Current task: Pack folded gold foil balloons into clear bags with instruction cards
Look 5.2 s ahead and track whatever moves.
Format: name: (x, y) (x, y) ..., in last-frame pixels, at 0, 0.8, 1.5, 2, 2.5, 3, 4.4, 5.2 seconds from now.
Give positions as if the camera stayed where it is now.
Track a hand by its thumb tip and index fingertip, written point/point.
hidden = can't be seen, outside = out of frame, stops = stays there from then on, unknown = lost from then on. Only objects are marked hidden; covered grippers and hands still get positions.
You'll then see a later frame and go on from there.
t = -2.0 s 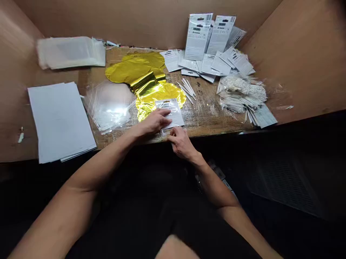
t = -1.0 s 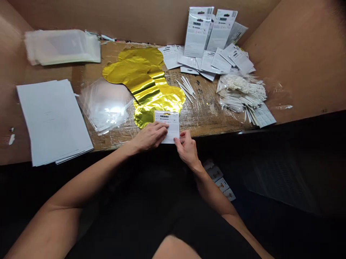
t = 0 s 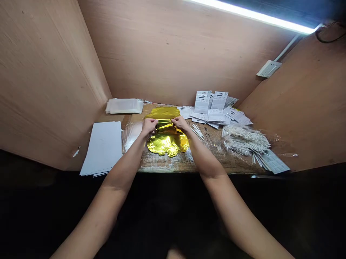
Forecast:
gold foil balloon: (164, 129) (181, 123) (170, 151) (170, 160) (167, 151) (187, 149) (168, 162) (146, 150)
white instruction card: (103, 147) (103, 147) (103, 147) (103, 147) (103, 147) (103, 147) (103, 147) (119, 128)
left hand: (160, 121)/(157, 126) (173, 111)/(175, 113) (162, 169)/(164, 155) (164, 173)/(170, 171) (176, 160)/(177, 158) (182, 147)/(182, 147) (168, 158)/(165, 164) (117, 137)/(116, 135)
right hand: (171, 120)/(174, 125) (187, 109)/(191, 107) (175, 159)/(174, 162) (176, 175)/(176, 167) (181, 154)/(183, 156) (182, 147)/(181, 146) (170, 161)/(174, 165) (153, 151)/(157, 158)

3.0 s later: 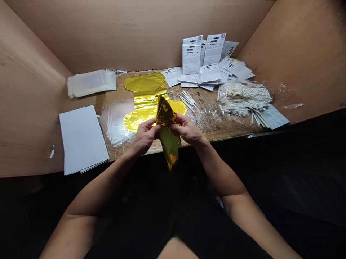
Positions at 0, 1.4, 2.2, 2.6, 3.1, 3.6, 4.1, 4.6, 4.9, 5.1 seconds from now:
gold foil balloon: (168, 132) (155, 148) (124, 143) (149, 132) (153, 132) (159, 131) (164, 133) (170, 147) hidden hidden
white instruction card: (83, 139) (83, 139) (82, 119) (134, 112) (142, 116) (152, 117) (157, 118) (156, 135) (176, 155) (175, 153)
thin white straw: hidden hidden hidden hidden (187, 104) (170, 129) hidden hidden hidden hidden
left hand: (167, 126)/(168, 125) (153, 142)/(153, 148) (78, 132)/(80, 128) (138, 123)/(134, 121) (147, 120)/(141, 117) (153, 121)/(149, 118) (151, 121)/(153, 118) (149, 122)/(153, 127) (175, 147)/(173, 142) (174, 147)/(172, 140)
right hand: (166, 127)/(166, 124) (156, 145)/(162, 148) (130, 139)/(140, 145) (152, 133)/(154, 138) (193, 109)/(194, 109) (171, 129)/(174, 133) (163, 127)/(160, 126) (168, 141)/(165, 142) (169, 145)/(164, 141) (172, 134)/(168, 142)

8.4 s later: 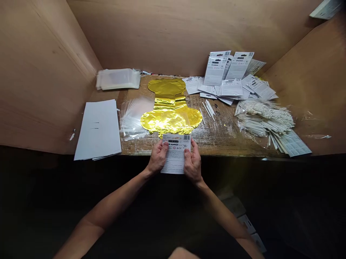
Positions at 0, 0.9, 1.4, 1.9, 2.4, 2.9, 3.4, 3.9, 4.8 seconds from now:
gold foil balloon: (170, 106) (170, 106) (170, 106) (170, 106) (170, 106) (170, 106) (167, 107) (165, 108) (176, 64)
white instruction card: (175, 154) (184, 146) (190, 136) (189, 129) (188, 137) (187, 142) (236, 80) stops
clear plastic bag: (175, 151) (184, 146) (190, 137) (189, 131) (188, 137) (187, 142) (236, 80) stops
left hand: (170, 141)/(173, 141) (181, 161)/(184, 148) (188, 149)/(189, 146) (186, 141)/(188, 144) (181, 148)/(184, 150) (183, 152)/(185, 153) unknown
right hand: (186, 149)/(189, 137) (187, 158)/(186, 167) (190, 153)/(191, 159) (187, 153)/(182, 153) (199, 170)/(201, 161) (192, 153)/(196, 153) (221, 80)/(221, 90) (170, 86)/(171, 80) (189, 42)/(191, 47)

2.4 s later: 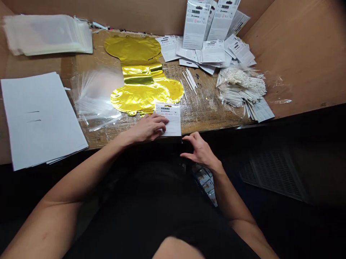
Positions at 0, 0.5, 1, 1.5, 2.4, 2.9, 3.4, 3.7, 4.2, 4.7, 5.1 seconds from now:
gold foil balloon: (144, 76) (144, 76) (139, 81) (135, 84) outside (153, 124) (152, 117) (150, 129) (144, 120) (145, 101) (159, 128)
white instruction card: (169, 119) (168, 125) (217, 44) (216, 48) stops
clear plastic bag: (169, 119) (168, 125) (217, 44) (216, 48) stops
right hand: (182, 152)/(183, 143) (174, 136)/(178, 134) (201, 41)/(201, 58) (137, 51)/(137, 41) outside (161, 142)/(156, 143) (163, 115)/(163, 119) (163, 135)/(162, 127) (155, 116)/(160, 120) (160, 96)/(159, 96) (156, 109)/(157, 114)

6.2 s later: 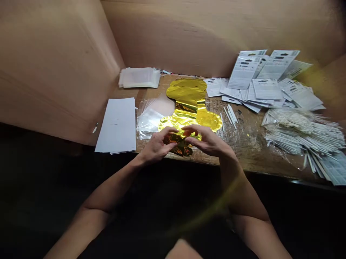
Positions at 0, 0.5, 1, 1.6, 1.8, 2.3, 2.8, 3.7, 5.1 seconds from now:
gold foil balloon: (180, 142) (179, 145) (159, 137) (193, 151) (196, 154) hidden hidden hidden hidden
white instruction card: (117, 125) (118, 129) (133, 111) (182, 129) (196, 148) (198, 133) (184, 121) (177, 123) (199, 148)
thin white straw: hidden hidden hidden hidden hidden hidden (226, 109) (201, 118) hidden
left hand: (177, 144)/(178, 133) (121, 130)/(107, 126) (130, 119)/(130, 113) (174, 121)/(182, 131) (192, 135)/(188, 141) (198, 120)/(190, 117) (179, 112)/(176, 106) (171, 109)/(173, 111) (149, 89)/(148, 89)
right hand: (183, 138)/(179, 137) (181, 139)/(183, 143) (166, 131)/(166, 136) (194, 134)/(199, 140) (192, 140)/(199, 143) (211, 116)/(205, 125) (219, 116)/(220, 121) (205, 132)/(210, 137) (204, 141)/(196, 140)

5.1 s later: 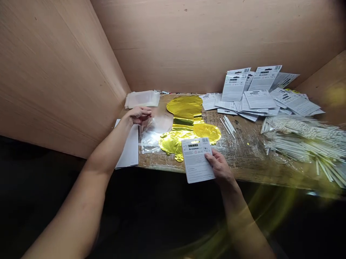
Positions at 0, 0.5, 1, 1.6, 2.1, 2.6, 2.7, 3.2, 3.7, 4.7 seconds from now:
white instruction card: (198, 160) (192, 166) (185, 162) (203, 160) (211, 161) (212, 159) (215, 151) (217, 148) (217, 151) (217, 155)
clear plastic bag: (153, 126) (184, 135) (183, 140) (202, 158) (211, 161) (212, 159) (215, 152) (217, 150) (217, 151) (217, 155)
left hand: (152, 109)/(151, 108) (182, 143)/(183, 143) (184, 142)/(180, 139) (201, 146)/(195, 142) (210, 169)/(206, 152) (211, 174)/(212, 170) (214, 166)/(212, 165) (216, 157)/(219, 154) (211, 161)/(213, 160) (212, 169)/(209, 167)
right hand: (203, 153)/(197, 152) (196, 157)/(192, 160) (195, 156)/(197, 149) (208, 172)/(206, 180) (215, 177)/(211, 180) (216, 178)/(214, 184) (223, 175)/(220, 179) (213, 170)/(208, 170) (229, 193)/(231, 192) (223, 167)/(226, 170)

